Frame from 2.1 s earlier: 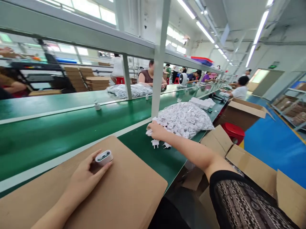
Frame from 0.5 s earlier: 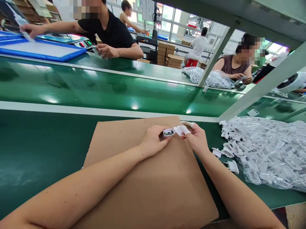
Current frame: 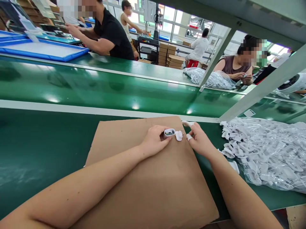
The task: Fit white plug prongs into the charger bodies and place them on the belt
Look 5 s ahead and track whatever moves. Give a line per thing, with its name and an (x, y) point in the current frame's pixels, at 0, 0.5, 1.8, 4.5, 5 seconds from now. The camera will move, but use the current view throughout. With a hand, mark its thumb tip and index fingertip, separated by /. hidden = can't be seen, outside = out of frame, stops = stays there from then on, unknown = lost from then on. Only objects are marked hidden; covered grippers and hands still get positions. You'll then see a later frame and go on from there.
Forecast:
white charger body: (169, 133) (171, 134) (169, 135) (138, 101) (138, 101)
white plug prong cap: (179, 135) (182, 130) (170, 132) (136, 93) (136, 93)
right hand: (187, 135)/(181, 125) (180, 129)/(181, 128) (171, 134)/(168, 132) (172, 132)/(169, 127) (171, 132)/(169, 127)

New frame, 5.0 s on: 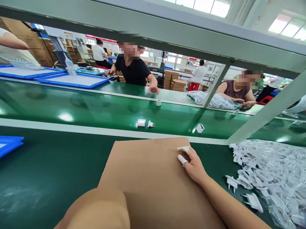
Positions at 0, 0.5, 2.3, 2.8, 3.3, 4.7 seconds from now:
white charger body: (200, 128) (200, 128) (188, 164) (188, 164) (189, 162) (181, 162)

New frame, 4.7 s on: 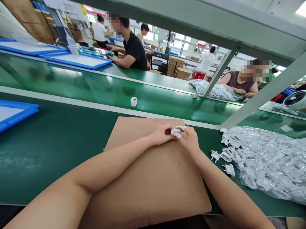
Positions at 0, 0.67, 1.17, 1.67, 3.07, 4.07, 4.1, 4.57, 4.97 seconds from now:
white charger body: (175, 134) (152, 121) (114, 99) stops
white plug prong cap: (176, 131) (153, 119) (111, 98) stops
white charger body: (134, 102) (134, 102) hidden hidden (175, 140) stops
white plug prong cap: hidden hidden hidden (189, 136) (182, 135) (177, 137) stops
right hand: (178, 134)/(176, 129) (211, 151)/(205, 146) (188, 145)/(187, 138) (189, 139)/(186, 133) (183, 138)/(181, 129) (180, 139)/(176, 133) (180, 139)/(176, 134) (181, 139)/(176, 137) (183, 139)/(181, 142)

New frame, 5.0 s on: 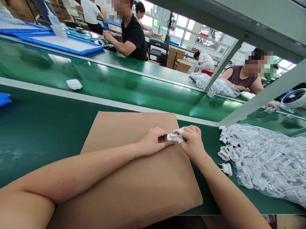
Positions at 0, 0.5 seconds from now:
right hand: (180, 137)/(177, 140) (174, 136)/(175, 128)

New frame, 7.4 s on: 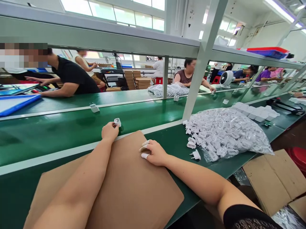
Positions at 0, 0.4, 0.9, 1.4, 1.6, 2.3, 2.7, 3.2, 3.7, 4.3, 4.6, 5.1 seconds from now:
white charger body: (117, 123) (112, 124) (116, 117) (139, 146) (141, 149) (141, 149) (141, 149) (141, 150) (140, 151) stops
white plug prong cap: hidden hidden hidden hidden (172, 123) (172, 123) (142, 123) (147, 134) (146, 137) (146, 138) (141, 143) (136, 147)
white plug prong cap: hidden hidden hidden hidden (161, 117) (161, 117) (150, 119) hidden hidden hidden (153, 134) (153, 134)
left hand: (120, 125)/(116, 122) (116, 123)/(110, 121) (119, 117)/(114, 113) (139, 149)/(138, 141) (141, 153)/(142, 145) (140, 155)/(141, 150) (140, 155)/(141, 150) (139, 155)/(141, 150) (139, 157)/(141, 150) stops
right hand: (143, 156)/(140, 151) (140, 158)/(139, 154) (143, 154)/(143, 148) (180, 133)/(180, 127) (171, 136)/(168, 134) (158, 129)/(163, 114) (143, 125)/(142, 119) (149, 138)/(150, 128) (152, 139)/(146, 135) (148, 137)/(148, 135) (142, 142)/(145, 141) (140, 148)/(141, 143)

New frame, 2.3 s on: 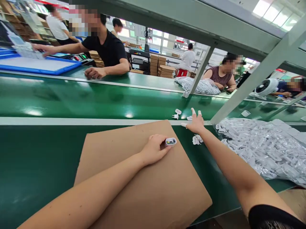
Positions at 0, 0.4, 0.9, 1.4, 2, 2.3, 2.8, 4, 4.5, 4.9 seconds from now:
white plug prong cap: (176, 116) (171, 116) (183, 130) (184, 133) (183, 134) (180, 139) (176, 141) (171, 143) stops
white plug prong cap: (178, 111) (172, 113) hidden hidden hidden (183, 130) stops
right hand: (184, 126)/(192, 112) (170, 118)/(170, 112) (182, 134)/(183, 124) (188, 136)/(181, 130) (183, 133)/(182, 131) (180, 138)/(178, 136) (178, 143)/(176, 137) (172, 143)/(169, 140) (174, 147)/(173, 148) (173, 145)/(170, 144)

